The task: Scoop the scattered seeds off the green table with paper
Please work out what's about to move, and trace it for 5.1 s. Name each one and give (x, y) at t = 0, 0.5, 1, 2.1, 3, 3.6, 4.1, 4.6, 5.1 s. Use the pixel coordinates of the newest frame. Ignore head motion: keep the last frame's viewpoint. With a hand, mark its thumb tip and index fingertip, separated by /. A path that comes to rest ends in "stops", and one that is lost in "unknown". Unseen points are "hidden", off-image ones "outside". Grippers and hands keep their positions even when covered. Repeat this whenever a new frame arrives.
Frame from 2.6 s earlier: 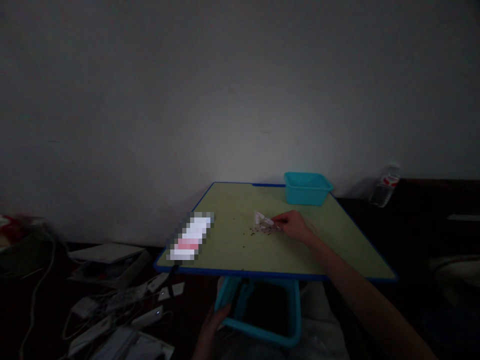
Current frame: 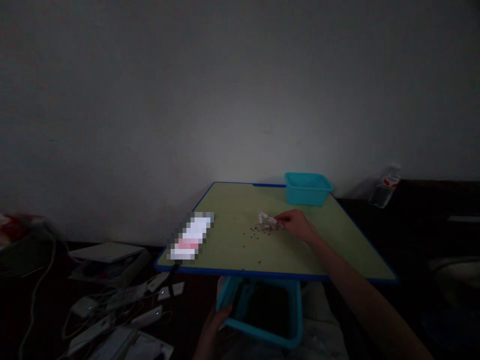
crumpled white paper: (268, 221) (268, 222) (271, 223) (271, 225) (271, 226) (275, 223) (273, 227) stops
right hand: (281, 222)/(274, 220) (280, 223)/(273, 222) (284, 223)/(279, 221) (286, 226)/(279, 224) (285, 227)/(279, 225) (288, 224)/(282, 222) (287, 226)/(282, 224) stops

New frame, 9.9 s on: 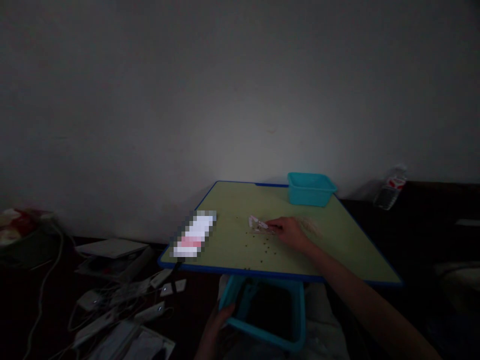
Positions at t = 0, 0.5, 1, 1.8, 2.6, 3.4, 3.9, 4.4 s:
crumpled white paper: (258, 224) (252, 227) (279, 230) (275, 232) (263, 252) (264, 246) (251, 246) (250, 256)
teal plastic tub with dark contents: (265, 311) (262, 311) (261, 310) (261, 309) (260, 309) (260, 309) (255, 306) (255, 306)
left hand: (231, 301)/(234, 294) (230, 301)/(230, 293) (226, 301)/(225, 297) stops
right hand: (271, 228)/(263, 225) (265, 229)/(257, 227) (294, 238)/(287, 233) (289, 239)/(281, 234) (281, 256)/(270, 253) (279, 251)/(271, 248) (266, 250)/(257, 247) (266, 259)/(257, 256)

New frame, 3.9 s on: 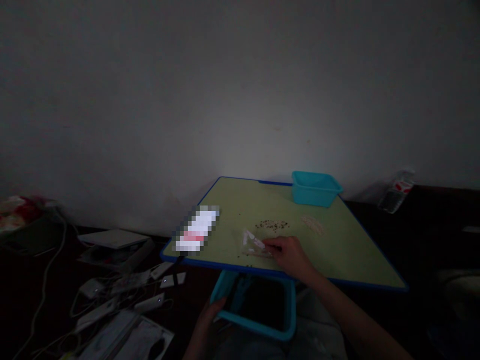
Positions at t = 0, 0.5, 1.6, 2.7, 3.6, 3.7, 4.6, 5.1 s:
crumpled white paper: (253, 243) (252, 253) (286, 219) (290, 227) (284, 225) (284, 226) (270, 224) (268, 225)
right hand: (269, 248)/(260, 245) (268, 258)/(259, 254) (297, 228)/(290, 219) (304, 235)/(294, 228) (300, 236)/(291, 229) (299, 235)/(290, 228) (286, 232)/(277, 225) (284, 233)/(274, 226)

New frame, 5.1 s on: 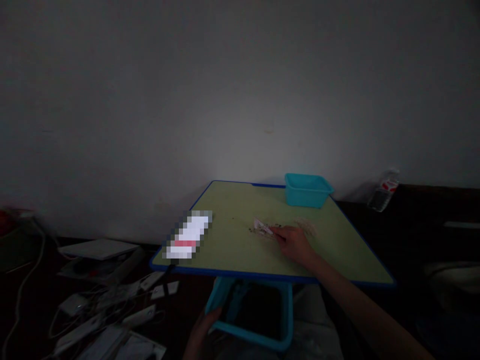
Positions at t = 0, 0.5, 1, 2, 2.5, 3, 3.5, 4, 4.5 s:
crumpled white paper: (262, 228) (258, 227) (258, 228) (252, 223) (250, 228) (251, 232) (240, 234) (227, 237) (219, 250)
right hand: (278, 236)/(268, 229) (274, 235)/(264, 230) (272, 235)/(262, 228) (265, 230)/(257, 226) (263, 232)/(254, 228) (265, 237)/(256, 232) (255, 236)/(245, 233) (246, 251)/(234, 241) (235, 269)/(227, 258)

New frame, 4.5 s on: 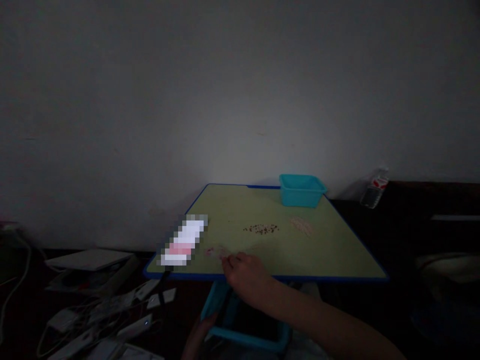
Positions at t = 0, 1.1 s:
crumpled white paper: (215, 254) (282, 237)
right hand: (231, 272)/(223, 262) (303, 255)/(291, 245)

